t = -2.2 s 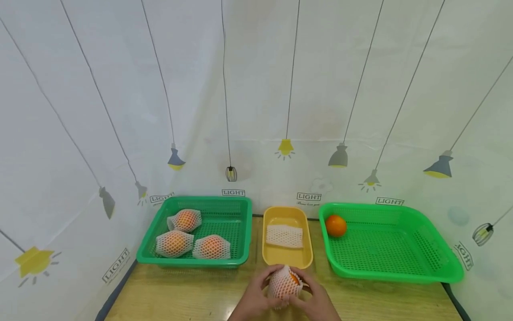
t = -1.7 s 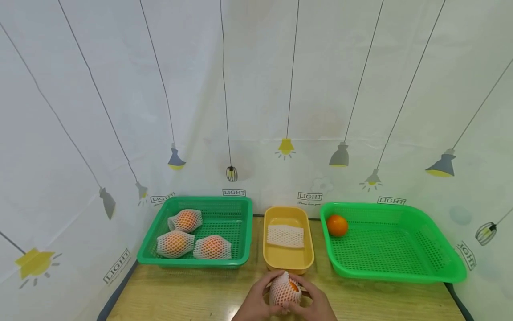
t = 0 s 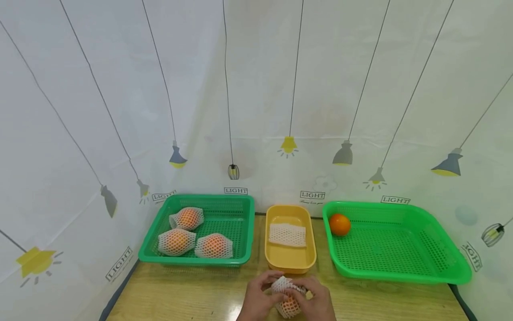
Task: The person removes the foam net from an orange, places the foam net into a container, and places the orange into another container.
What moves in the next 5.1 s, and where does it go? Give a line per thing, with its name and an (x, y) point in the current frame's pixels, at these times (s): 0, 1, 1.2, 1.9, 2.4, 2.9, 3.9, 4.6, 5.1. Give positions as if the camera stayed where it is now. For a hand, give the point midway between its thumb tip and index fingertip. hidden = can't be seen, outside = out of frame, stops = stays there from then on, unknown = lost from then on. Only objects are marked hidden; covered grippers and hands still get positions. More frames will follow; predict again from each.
white foam net: (288, 295) (285, 295) (285, 295) (287, 294) (290, 292) (289, 294) (289, 290) (288, 290) (278, 274)
left hand: (285, 277) (288, 282) (287, 283) (288, 281) (289, 282) (290, 284) (287, 278) (286, 278) (276, 265)

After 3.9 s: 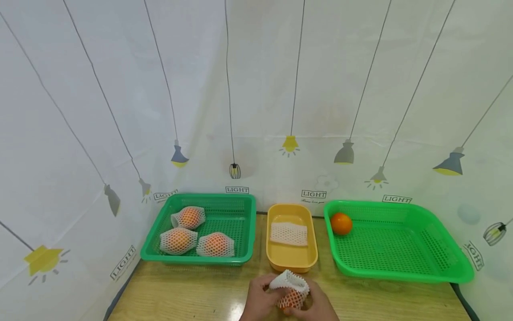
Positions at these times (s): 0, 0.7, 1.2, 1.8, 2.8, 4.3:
white foam net: (290, 289) (290, 288) (280, 272) (276, 245) (292, 209) (297, 223)
left hand: (289, 277) (287, 276) (278, 264) (275, 236) (283, 208) (290, 225)

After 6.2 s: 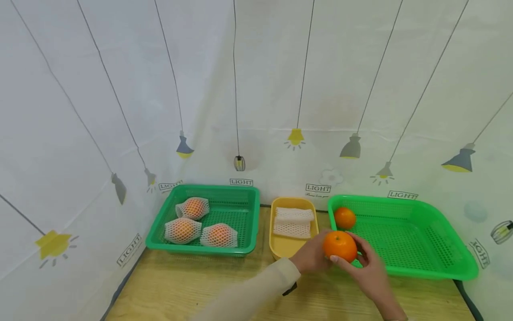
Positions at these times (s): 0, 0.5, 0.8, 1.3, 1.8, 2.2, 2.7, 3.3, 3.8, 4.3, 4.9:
orange: (340, 248) (356, 229) (361, 223) (368, 215) (374, 217) (372, 217) (369, 219) stops
left hand: (337, 244) (345, 257) stops
right hand: (336, 237) (352, 221) (357, 215) (365, 209) (370, 211) (369, 212) (367, 216) (364, 217) (364, 216) (366, 211) (361, 211)

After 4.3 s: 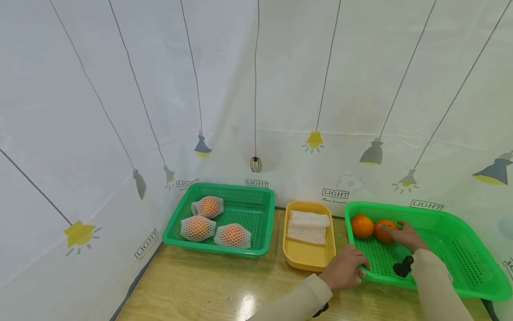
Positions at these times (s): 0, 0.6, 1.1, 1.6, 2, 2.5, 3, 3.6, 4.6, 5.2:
left hand: (362, 266) (361, 266) (361, 266) (360, 265) (348, 246) (317, 224) (289, 210) (260, 201) (230, 187) (227, 189)
right hand: (385, 219) (381, 219) (368, 222) (361, 222) (355, 223) (336, 236) (310, 245) (274, 253) (259, 249) (259, 249)

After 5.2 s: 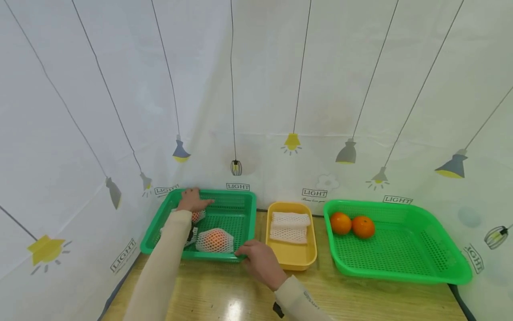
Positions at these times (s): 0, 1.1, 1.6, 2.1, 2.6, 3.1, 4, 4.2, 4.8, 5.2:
orange: (192, 214) (192, 211) (194, 211) (199, 204) (207, 197) (221, 194) (237, 205) (239, 208) (255, 232) (259, 240)
white foam net: (194, 215) (195, 211) (197, 211) (201, 204) (208, 197) (222, 194) (239, 205) (241, 208) (256, 232) (260, 240)
left hand: (209, 193) (197, 206) (200, 202) (205, 197) (212, 193) (226, 190) (241, 201) (243, 203) (255, 223) (259, 231)
right hand: (242, 252) (243, 252) (243, 252) (243, 252) (244, 252) (243, 252) (241, 254) (244, 253) (269, 253) (280, 258)

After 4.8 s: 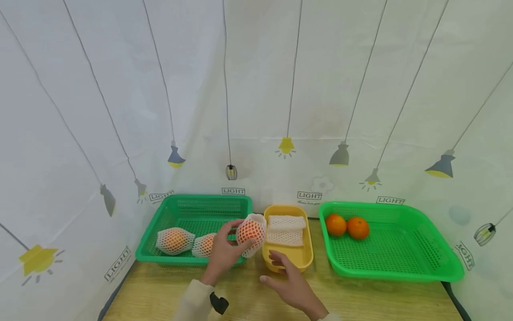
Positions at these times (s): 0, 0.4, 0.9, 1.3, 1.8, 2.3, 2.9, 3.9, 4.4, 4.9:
orange: (251, 235) (256, 243) (268, 258) (277, 271) (284, 292) (283, 301) stops
white foam net: (252, 235) (257, 243) (269, 259) (277, 273) (284, 294) (283, 301) stops
left hand: (251, 226) (255, 234) (264, 248) (271, 262) (280, 281) (279, 286) (284, 283) (281, 281) (281, 286) (282, 285)
right hand: (265, 256) (277, 260) (281, 262) (283, 265) (285, 278) (282, 285) (284, 283) (282, 283) (284, 285) (286, 284)

